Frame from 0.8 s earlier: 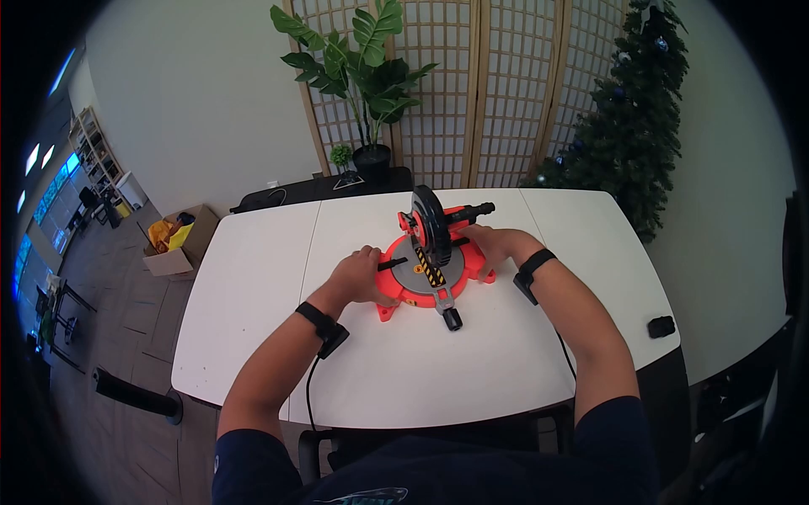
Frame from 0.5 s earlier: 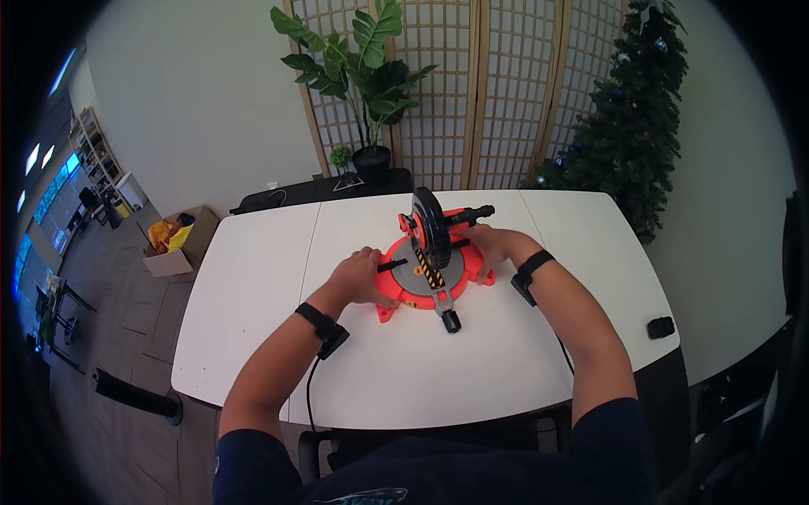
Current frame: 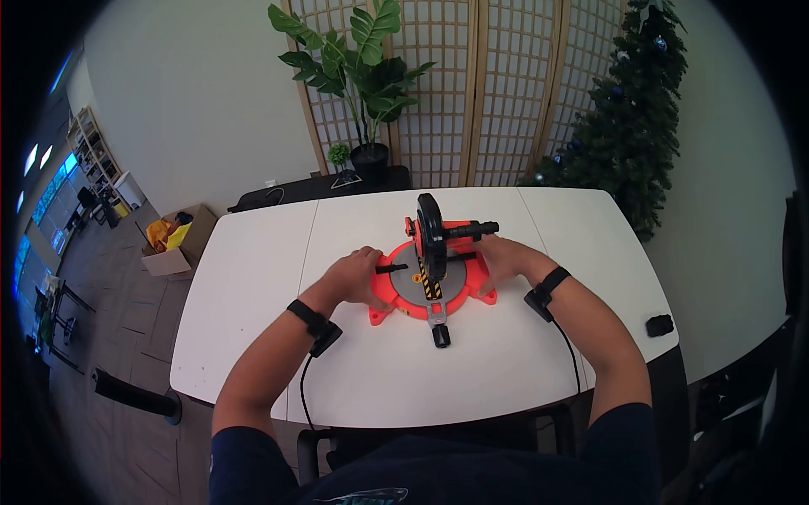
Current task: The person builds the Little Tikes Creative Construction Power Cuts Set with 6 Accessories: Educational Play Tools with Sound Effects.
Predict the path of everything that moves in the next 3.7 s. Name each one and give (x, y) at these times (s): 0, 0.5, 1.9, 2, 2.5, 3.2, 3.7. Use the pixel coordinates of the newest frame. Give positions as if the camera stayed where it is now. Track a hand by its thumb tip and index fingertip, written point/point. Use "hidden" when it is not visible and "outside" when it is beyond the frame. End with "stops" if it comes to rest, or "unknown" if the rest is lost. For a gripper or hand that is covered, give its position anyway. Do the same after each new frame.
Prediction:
small black toy battery pack: (659, 326) (659, 326) (659, 326) (659, 326) (659, 326) (660, 320) (651, 284)
left hand: (386, 304)/(377, 254) (383, 308)/(381, 254) (326, 298)/(317, 258) (305, 293)/(296, 260) (230, 309)/(221, 283) unknown
right hand: (485, 291)/(460, 248) (487, 298)/(475, 249) (545, 271)/(539, 243) (563, 266)/(560, 243) (644, 286)/(640, 275) (663, 336)/(660, 306) (649, 303)/(656, 272)

